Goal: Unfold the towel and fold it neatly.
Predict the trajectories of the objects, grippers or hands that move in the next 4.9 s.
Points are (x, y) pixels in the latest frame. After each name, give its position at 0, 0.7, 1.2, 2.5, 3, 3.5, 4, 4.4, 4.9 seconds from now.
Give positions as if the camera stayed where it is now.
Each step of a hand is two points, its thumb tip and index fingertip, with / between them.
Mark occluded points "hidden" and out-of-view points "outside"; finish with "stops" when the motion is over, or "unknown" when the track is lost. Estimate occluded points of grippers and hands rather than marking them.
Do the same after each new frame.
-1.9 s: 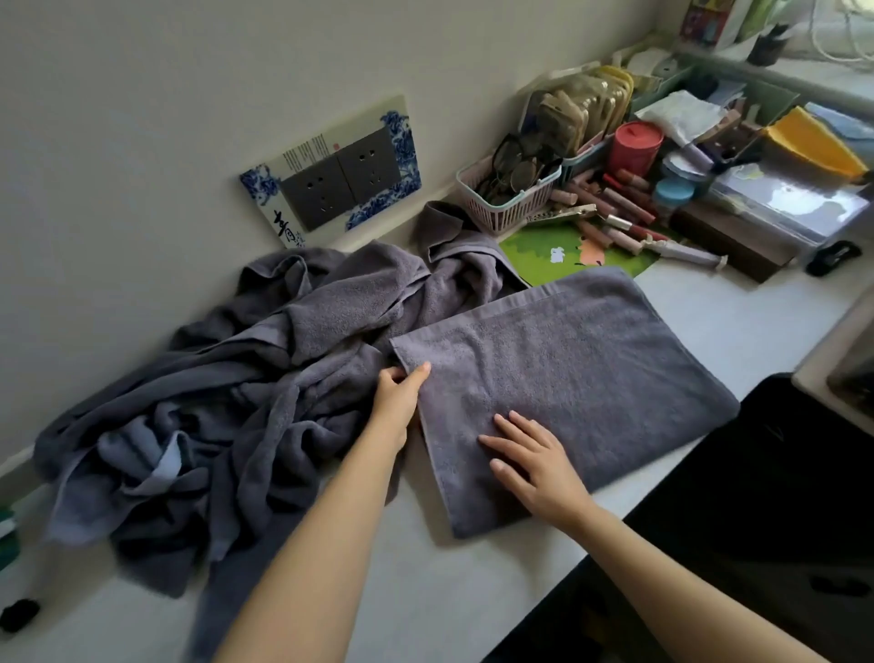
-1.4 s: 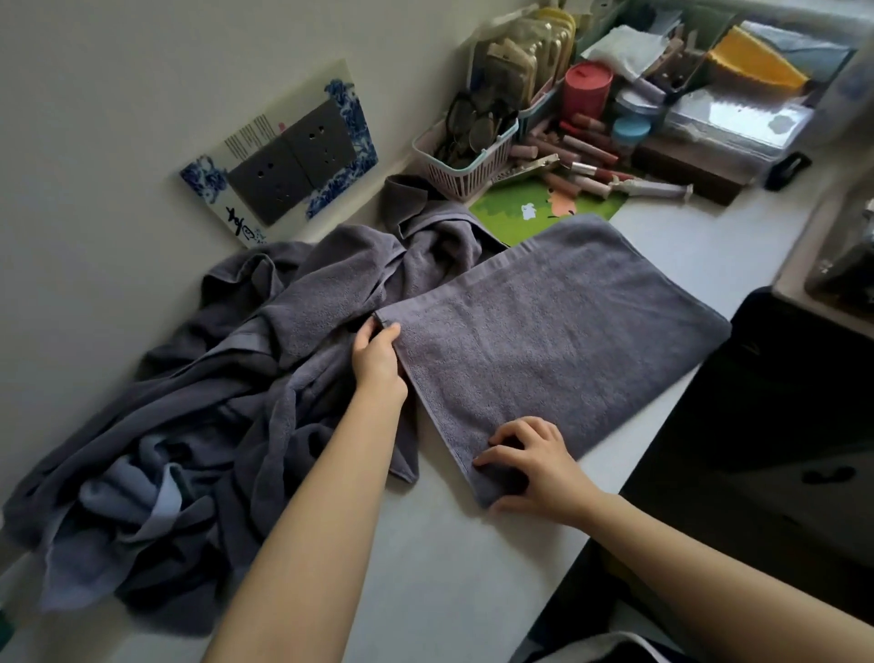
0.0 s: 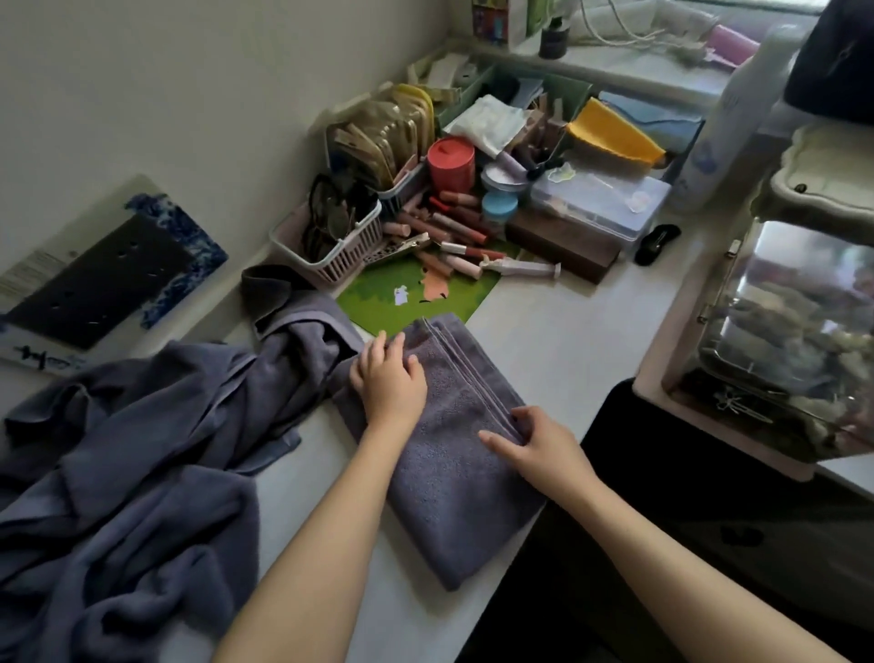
gray towel: (451, 444) (464, 441) (459, 438) (356, 500) (357, 501) (356, 499) (385, 470) (444, 454) (435, 457)
left hand: (411, 354)/(398, 334) (437, 338)/(420, 326) (397, 378)/(367, 354) (189, 465)/(190, 474) (214, 481)/(186, 504) (240, 516)/(183, 480) (321, 392)/(263, 363) (452, 357)/(402, 342) (433, 413)/(413, 373)
right hand: (481, 432)/(507, 414) (532, 409)/(540, 420) (450, 366)/(479, 361) (439, 371)/(458, 362) (400, 408)/(413, 364) (336, 476)/(345, 437) (437, 413)/(402, 431) (483, 435)/(494, 427) (491, 464)/(500, 446)

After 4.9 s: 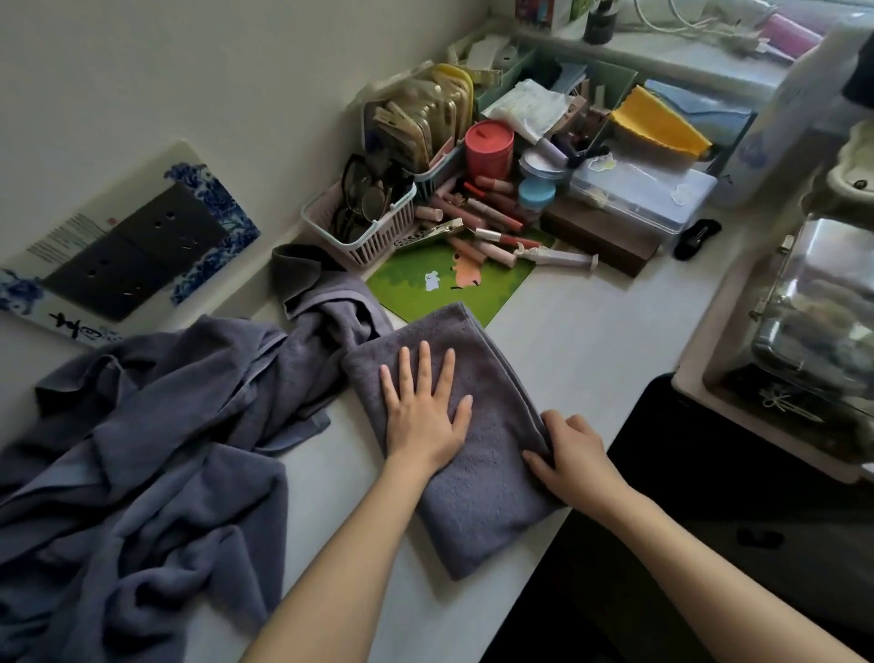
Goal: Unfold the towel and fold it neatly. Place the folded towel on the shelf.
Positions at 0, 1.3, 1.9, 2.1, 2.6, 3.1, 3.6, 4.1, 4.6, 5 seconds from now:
gray towel: (467, 444) (450, 435) (459, 477) (449, 478) (441, 462) (438, 475) (383, 515) outside outside hidden
left hand: (467, 399)/(445, 359) (486, 597)/(485, 475) (405, 510)/(406, 493) (373, 454)/(390, 466) (405, 459)/(339, 432) (398, 459)/(332, 416) (288, 473)/(275, 463) outside unknown
right hand: (525, 453)/(534, 436) (521, 482)/(500, 458) (491, 472)/(473, 455) (510, 486)/(463, 426) (460, 412)/(465, 405) (457, 430)/(470, 375) (274, 527)/(316, 447) outside unknown

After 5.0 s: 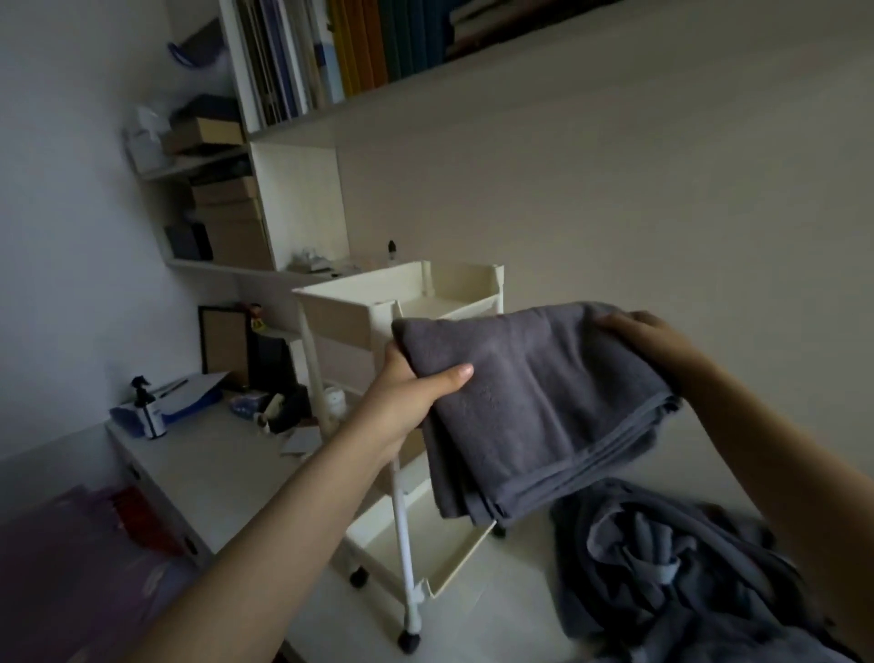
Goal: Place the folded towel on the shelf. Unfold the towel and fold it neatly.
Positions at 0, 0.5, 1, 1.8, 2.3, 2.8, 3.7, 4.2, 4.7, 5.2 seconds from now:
gray towel: (539, 403) (442, 236) (407, 296) (413, 299) (412, 301) (464, 282) stops
gray towel with white tag: (683, 574) (683, 574) (683, 574) (683, 574) (683, 574) (683, 574) (683, 574) (759, 603) (747, 612) outside
left hand: (473, 363)/(429, 335) (363, 198)/(328, 164) (383, 281)/(354, 279) (414, 328)/(382, 300) (408, 316)/(380, 304) (436, 237)/(424, 240) (641, 516)/(645, 520) (622, 529)/(615, 533) (590, 536)/(597, 549) (566, 568)/(574, 573)
right hand: (591, 315)/(605, 324) (496, 184)/(495, 157) (429, 258)/(421, 248) (410, 297)/(405, 271) (414, 302)/(407, 280) (467, 246)/(464, 229) (721, 564)/(724, 549) (756, 575)/(790, 557) (814, 605)/(825, 616) outside

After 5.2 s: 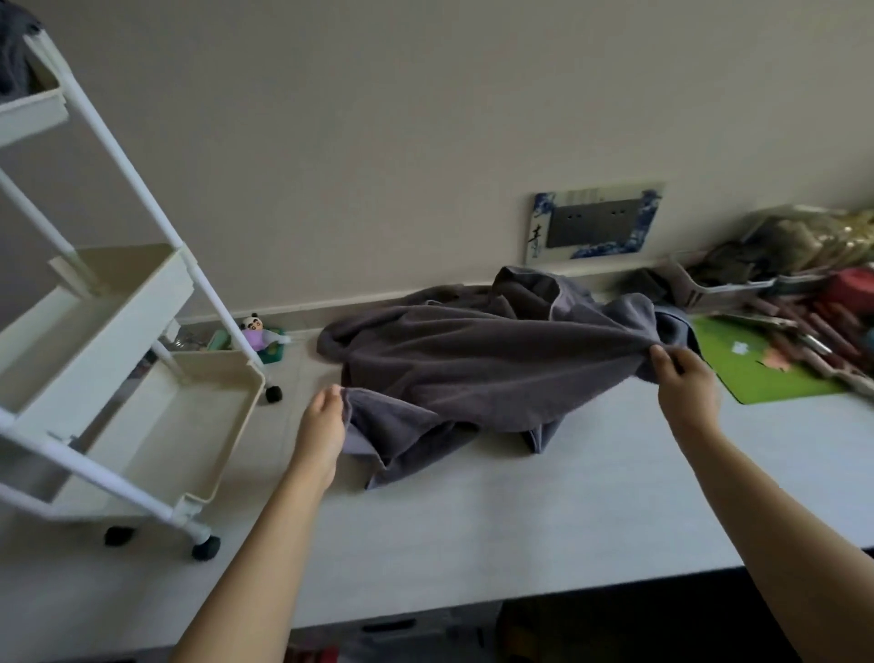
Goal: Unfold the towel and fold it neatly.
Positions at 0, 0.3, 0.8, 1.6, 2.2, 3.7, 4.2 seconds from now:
gray towel with white tag: (492, 369) (510, 408) (477, 427) (486, 456) (623, 349) outside outside
left hand: (334, 383)/(345, 382) (368, 422)/(360, 455) (386, 492)/(377, 486) (415, 481)/(400, 476) (614, 379)/(604, 351) outside/(844, 265) outside
right hand: (655, 347)/(650, 361) (666, 404)/(663, 408) (581, 480)/(580, 455) (588, 499)/(597, 481) (629, 395)/(633, 398) outside outside

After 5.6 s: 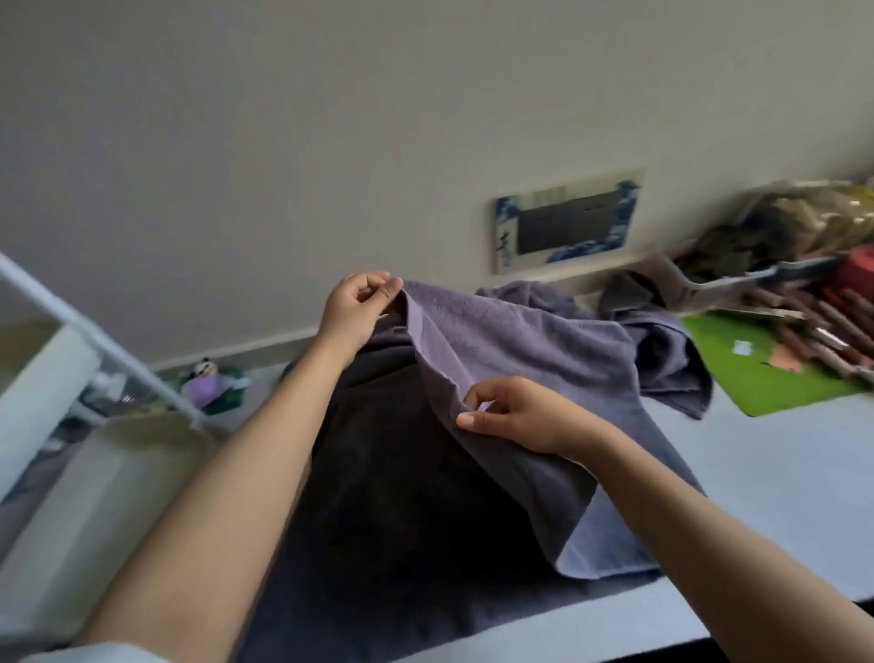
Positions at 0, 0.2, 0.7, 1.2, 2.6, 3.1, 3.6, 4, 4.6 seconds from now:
gray towel with white tag: (485, 458) (478, 475) (453, 448) (471, 464) (408, 516) (395, 465) (452, 452) (463, 474) (464, 470)
left hand: (398, 282)/(392, 290) (359, 336)/(353, 357) (272, 377)/(266, 362) (291, 503)/(303, 495) (251, 613)/(240, 635) (213, 478)/(187, 504) (339, 397)/(313, 409) (329, 500)/(306, 516) (297, 444)/(294, 475)
right hand: (454, 417)/(465, 427) (405, 445)/(416, 456) (313, 482)/(324, 494) (325, 514)/(316, 524) (303, 519)/(297, 498) (306, 381)/(313, 366) (447, 367)/(470, 351) (452, 463)/(451, 445) (477, 394)/(469, 395)

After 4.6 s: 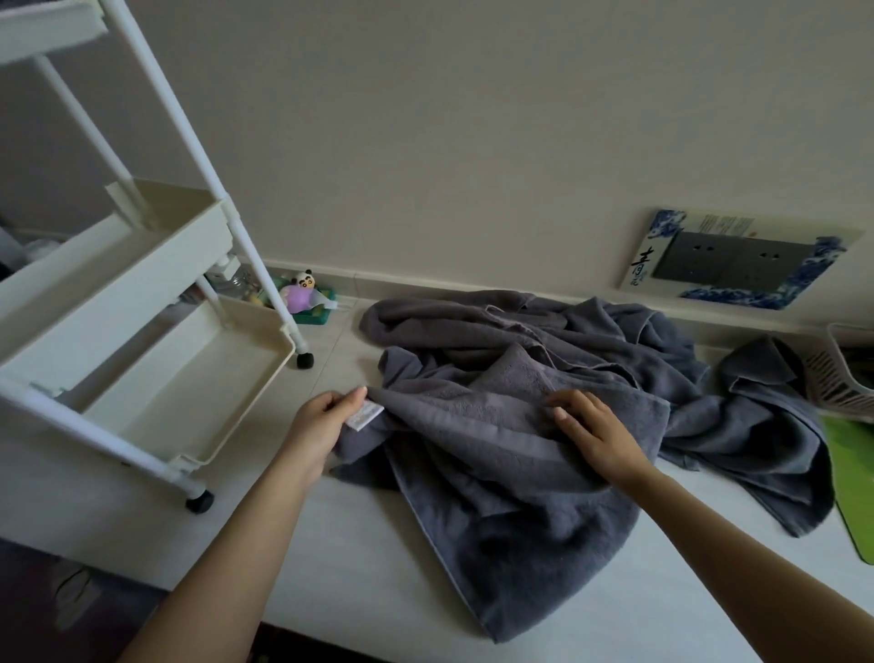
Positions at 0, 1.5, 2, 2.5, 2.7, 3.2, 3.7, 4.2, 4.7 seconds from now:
gray towel with white tag: (512, 478) (674, 176) (778, 207) (697, 250) (722, 213) outside outside (742, 581) (685, 441)
left hand: (363, 387)/(352, 414) outside outside (533, 19)/(534, 9) outside outside (636, 395)/(623, 410) (557, 492)/(546, 496) (577, 306)/(572, 323)
right hand: (553, 410)/(542, 406) outside unknown

